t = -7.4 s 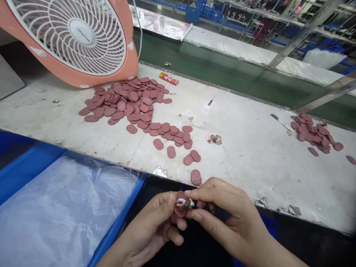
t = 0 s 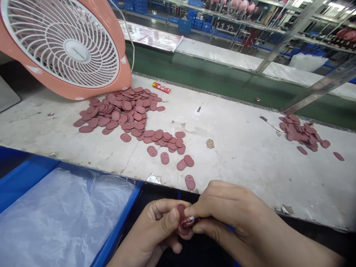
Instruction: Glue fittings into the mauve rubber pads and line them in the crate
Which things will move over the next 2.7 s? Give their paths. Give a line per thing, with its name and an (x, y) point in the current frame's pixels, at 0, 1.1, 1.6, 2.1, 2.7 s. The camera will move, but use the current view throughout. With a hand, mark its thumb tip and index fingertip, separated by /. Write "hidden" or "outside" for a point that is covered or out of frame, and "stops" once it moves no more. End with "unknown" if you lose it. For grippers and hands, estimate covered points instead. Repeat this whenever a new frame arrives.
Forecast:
mauve oval rubber pad: (182, 220) hidden (177, 214) (180, 214) (179, 211)
small figurine fitting: (189, 221) hidden (184, 226) (184, 219) (182, 215)

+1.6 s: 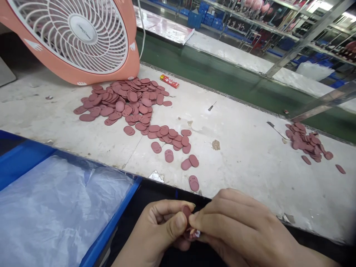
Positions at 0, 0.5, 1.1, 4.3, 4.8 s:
mauve oval rubber pad: (186, 220) (187, 218) (185, 214) hidden (132, 156)
small figurine fitting: (194, 234) (192, 225) (190, 221) hidden hidden
translucent glue bottle: (201, 122) (201, 122) (201, 122) (201, 122) (210, 121)
left hand: (194, 211)/(196, 210) (189, 208)/(194, 219) (189, 206)/(192, 219) (42, 141)/(28, 126) (131, 176)/(137, 161)
right hand: (202, 225)/(189, 229) (203, 221)/(192, 230) (201, 222)/(190, 227) (213, 144)/(224, 129) (203, 123)/(204, 121)

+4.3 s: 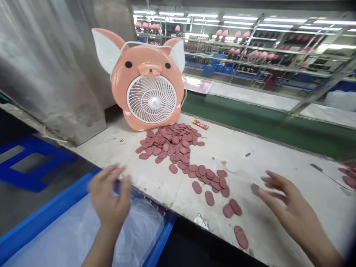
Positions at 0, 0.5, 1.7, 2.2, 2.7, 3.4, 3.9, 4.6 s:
mauve oval rubber pad: hidden (182, 194) (224, 223) stops
translucent glue bottle: (234, 163) (247, 163) (301, 258) (295, 253) (299, 255) (294, 252) stops
left hand: (127, 176)/(122, 165) (178, 215)/(186, 200) (210, 232)/(223, 227) (208, 230)/(219, 226) stops
right hand: (259, 190)/(266, 174) (243, 167)/(242, 163) (292, 249)/(285, 237) (285, 243)/(279, 233) (289, 243)/(282, 235) (283, 241)/(277, 231) (289, 243)/(281, 234) (283, 241)/(277, 233)

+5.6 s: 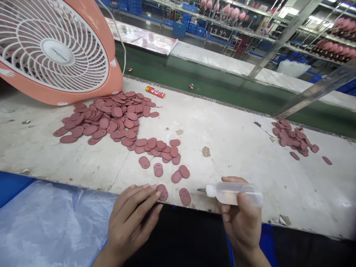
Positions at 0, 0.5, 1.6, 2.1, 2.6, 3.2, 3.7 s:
mauve oval rubber pad: (185, 197) (185, 197) outside (176, 258) (166, 259) (148, 242) (164, 248)
translucent glue bottle: (236, 194) (235, 162) (214, 167) stops
left hand: (154, 202)/(160, 196) (179, 208)/(187, 209) outside/(155, 265) outside/(183, 239) (154, 261)/(176, 266) (130, 253)/(158, 240) (154, 263)/(173, 236)
right hand: (242, 191)/(224, 180) (235, 168)/(233, 153) outside (194, 266)/outside unknown

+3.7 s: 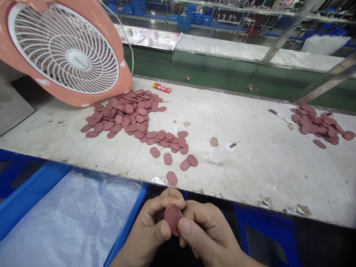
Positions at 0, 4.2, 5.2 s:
mauve oval rubber pad: (174, 220) (170, 206) (175, 223)
small figurine fitting: hidden (219, 180) (177, 222)
left hand: (164, 226)/(180, 209) (160, 200)/(178, 195) (168, 216)/(181, 219)
right hand: (179, 222)/(187, 249) (224, 180)/(219, 167) (183, 228)/(176, 224)

